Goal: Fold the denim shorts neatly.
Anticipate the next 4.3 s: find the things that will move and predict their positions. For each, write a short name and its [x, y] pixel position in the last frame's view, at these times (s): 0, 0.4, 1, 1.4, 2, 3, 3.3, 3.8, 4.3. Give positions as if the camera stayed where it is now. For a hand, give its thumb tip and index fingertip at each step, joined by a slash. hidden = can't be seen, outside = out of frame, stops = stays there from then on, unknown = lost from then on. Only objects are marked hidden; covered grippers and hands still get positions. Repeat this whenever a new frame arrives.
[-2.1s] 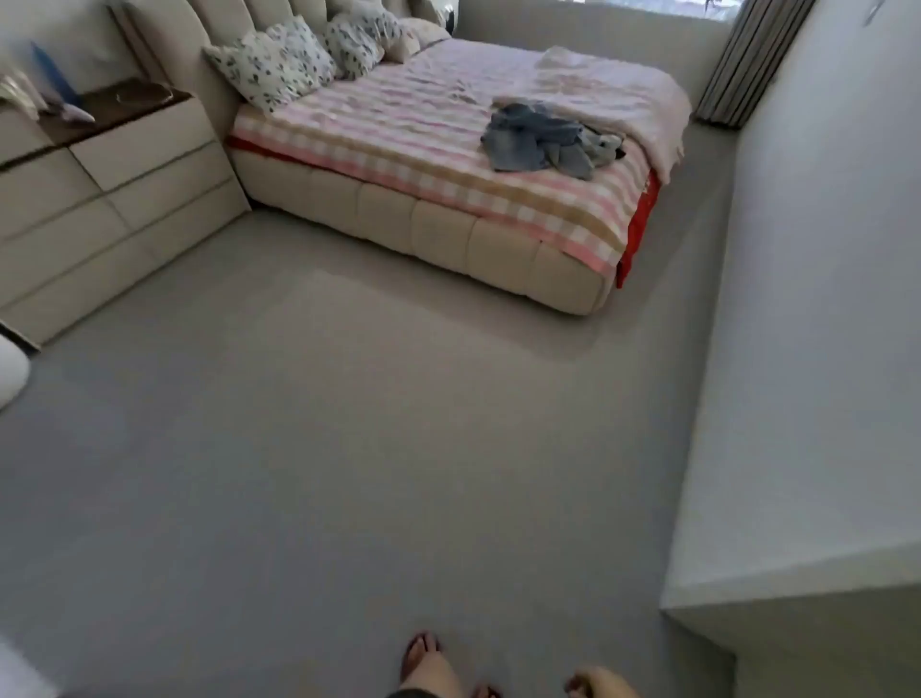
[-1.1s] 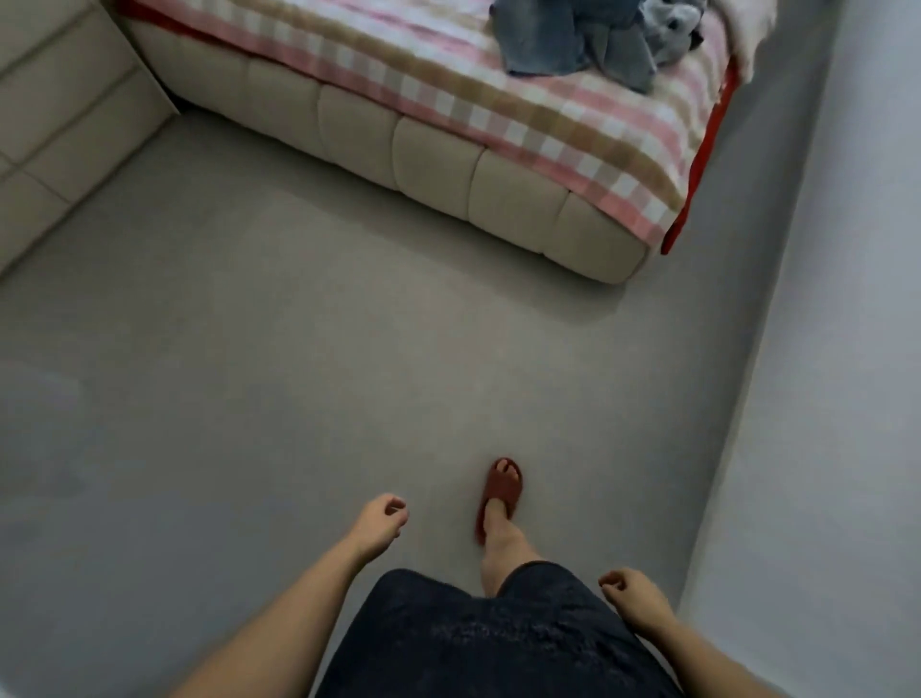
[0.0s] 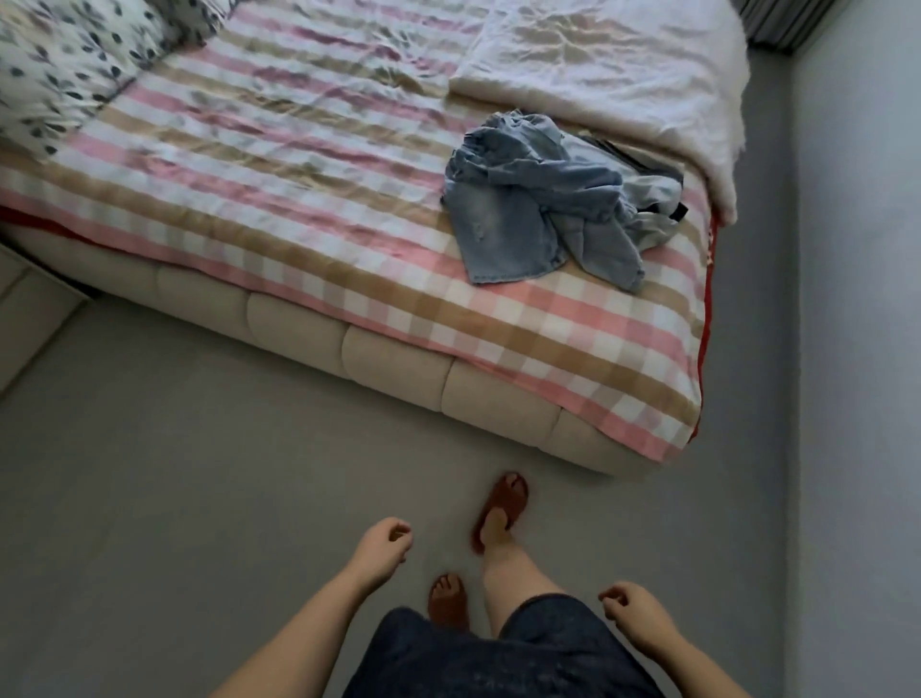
blue denim shorts: [515, 206] [515, 206] [515, 206] [515, 206] [526, 188] [513, 148] [509, 116] [435, 80] [283, 61]
left hand: [406, 539]/[409, 533] [452, 388]/[454, 384] [463, 242]/[465, 242] [478, 182]/[480, 174] [516, 134]/[513, 128] [515, 97]/[515, 76] [500, 73]/[502, 60] [379, 4]/outside outside
right hand: [608, 603]/[600, 603] [592, 427]/[587, 432] [505, 261]/[501, 268] [516, 174]/[522, 165] [573, 145]/[570, 143] [518, 85]/[522, 76] [524, 35]/[530, 19] [486, 2]/outside outside

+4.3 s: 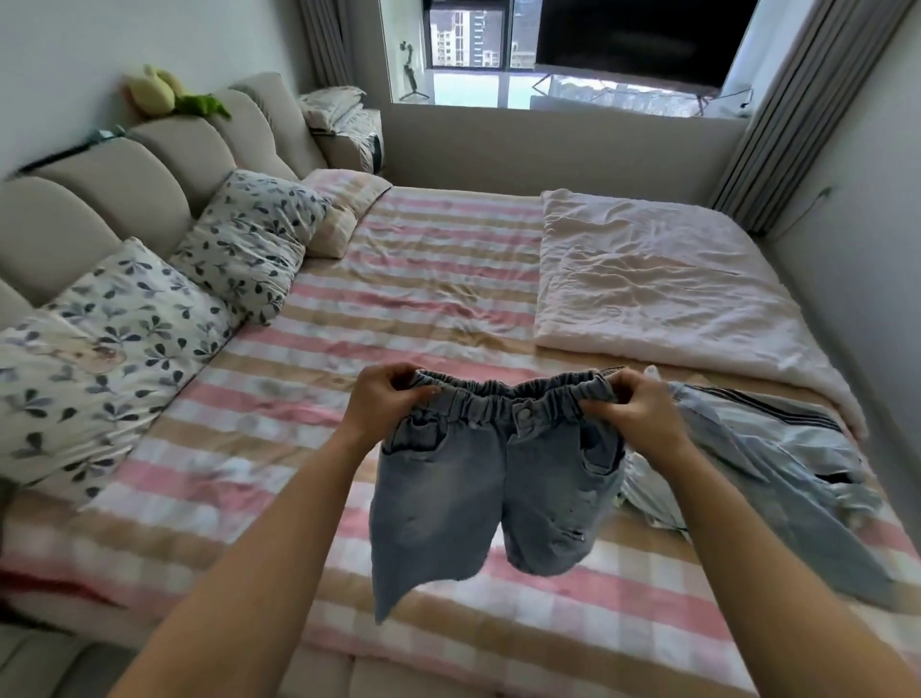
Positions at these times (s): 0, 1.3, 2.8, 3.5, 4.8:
blue denim shorts: [498, 472] [497, 458] [432, 487] [426, 479] [410, 528]
left hand: [434, 389]/[421, 395] [398, 443]/[391, 441] [402, 413]/[401, 408] [385, 414]/[382, 409] [328, 474]/[320, 475]
right hand: [579, 407]/[592, 399] [507, 374]/[503, 358] [509, 428]/[514, 422] [504, 406]/[508, 402] [482, 546]/[495, 560]

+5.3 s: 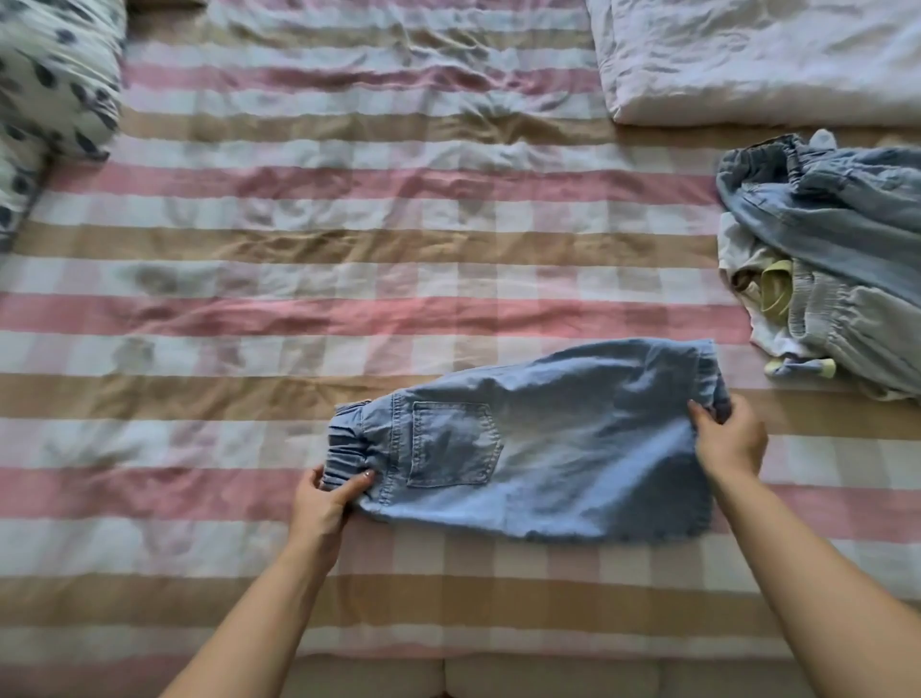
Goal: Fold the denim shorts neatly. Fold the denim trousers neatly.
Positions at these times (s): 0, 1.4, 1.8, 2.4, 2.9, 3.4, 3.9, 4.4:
blue denim shorts: [532, 449] [554, 433] [619, 400] [620, 432] [613, 429] [468, 226] [462, 234] [460, 230]
left hand: [372, 482]/[363, 464] [384, 429]/[389, 427] [571, 417]/[605, 400] [617, 411]/[610, 363] [557, 420]/[552, 424] [412, 210]/[386, 192] [421, 255]/[386, 224] [500, 276]/[500, 262]
right hand: [692, 403]/[702, 411] [397, 446]/[408, 409] [590, 425]/[632, 380] [649, 403]/[666, 362] [660, 415]/[681, 413] [523, 196]/[533, 200] [509, 232]/[533, 231] [638, 301]/[632, 300]

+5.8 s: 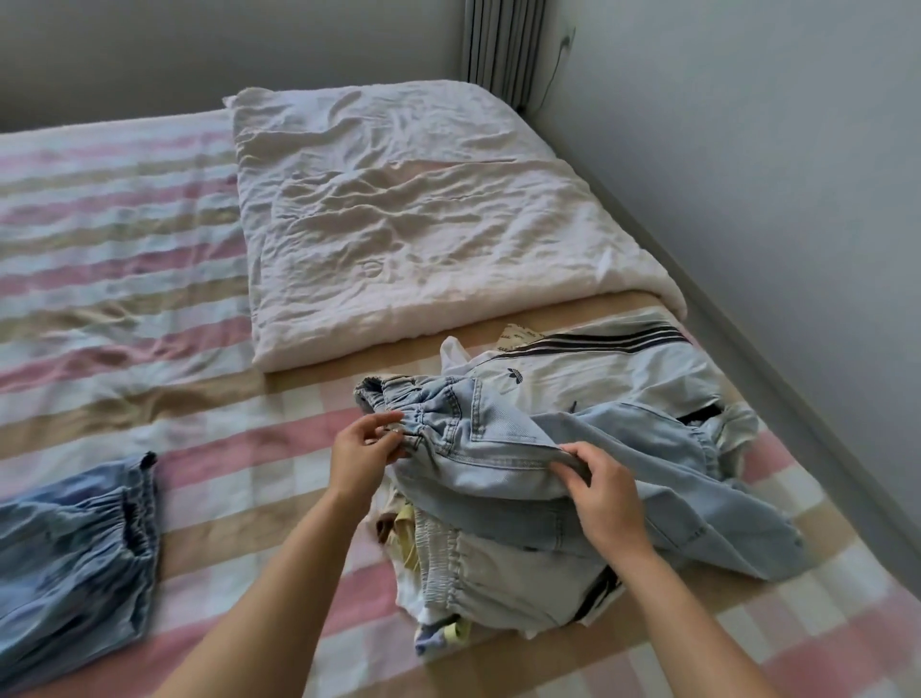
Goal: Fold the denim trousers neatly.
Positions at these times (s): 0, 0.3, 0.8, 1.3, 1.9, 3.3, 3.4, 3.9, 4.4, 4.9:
light blue denim trousers: [554, 468] [485, 545] outside outside outside outside outside outside outside outside
left hand: [396, 436]/[401, 417] [246, 559]/[251, 516] unknown
right hand: [551, 459]/[546, 455] [490, 534]/[481, 530] outside outside outside outside outside outside [428, 514]/[429, 506] [335, 586]/[337, 559]

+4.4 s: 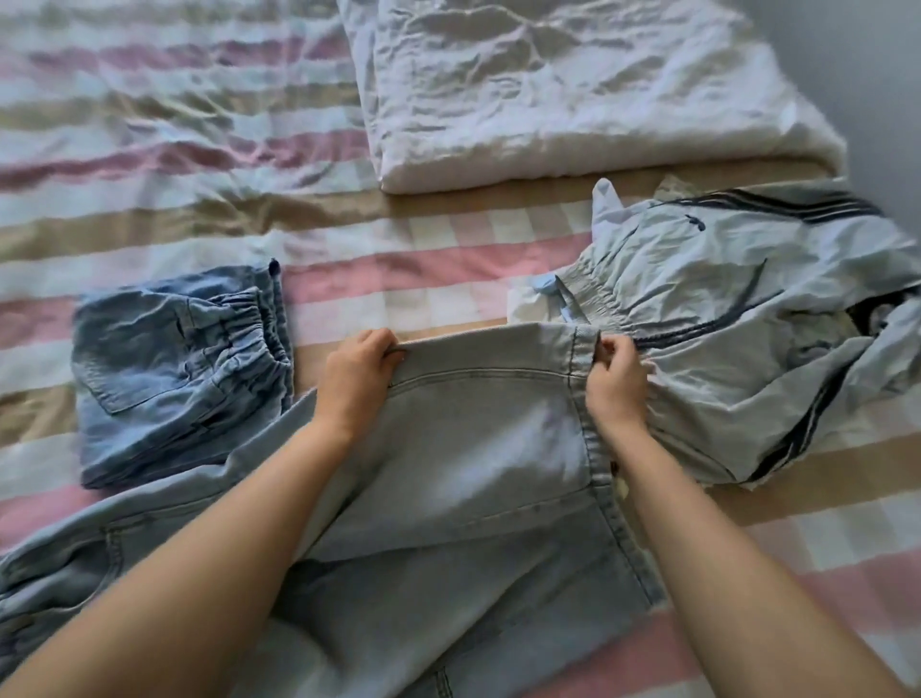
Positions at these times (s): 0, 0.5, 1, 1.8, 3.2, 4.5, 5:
light blue denim trousers: [374, 525] [329, 553] [302, 569] [266, 546] [180, 649] [217, 607] outside
left hand: [398, 349]/[386, 358] [315, 400]/[313, 380] [20, 570]/[22, 564] outside outside [66, 493]/[50, 482] outside
right hand: [606, 353]/[601, 346] [512, 409]/[510, 383] [172, 465]/[180, 437] [153, 468]/[139, 445] outside [330, 382]/[323, 356] [391, 450]/[375, 453]

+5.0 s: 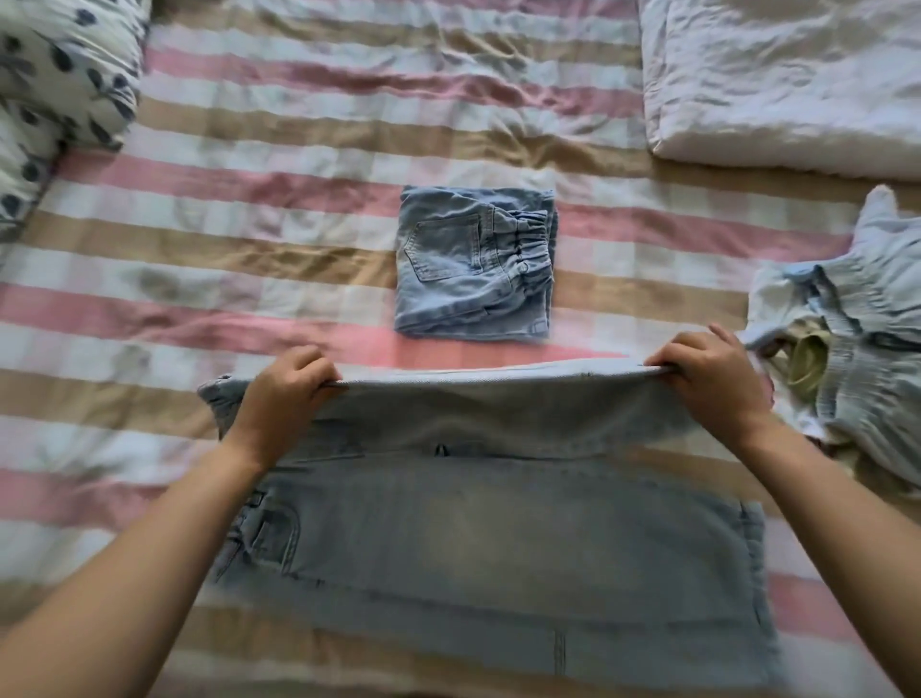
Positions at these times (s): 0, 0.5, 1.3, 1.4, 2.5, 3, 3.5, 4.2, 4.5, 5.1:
light blue denim trousers: [482, 489] [482, 560] [478, 553] [484, 554] [483, 565] [456, 559] [428, 535] [441, 552] [449, 590] [574, 586]
left hand: [334, 386]/[324, 386] [319, 595]/[316, 616] [684, 670]/[676, 631] [700, 697]/[688, 635] [574, 604]/[582, 568] [215, 555]/[164, 536] [214, 524]/[203, 521] [231, 512]/[217, 506] [249, 582]/[234, 546] [380, 537]/[387, 484]
right hand: [668, 365]/[657, 363] [672, 612]/[672, 629] [754, 597]/[768, 583] [744, 590]/[754, 596] [613, 611]/[607, 568] [281, 506]/[275, 483] [253, 432]/[265, 430] [266, 522]/[279, 480] [218, 549]/[281, 497] [459, 552]/[478, 526]

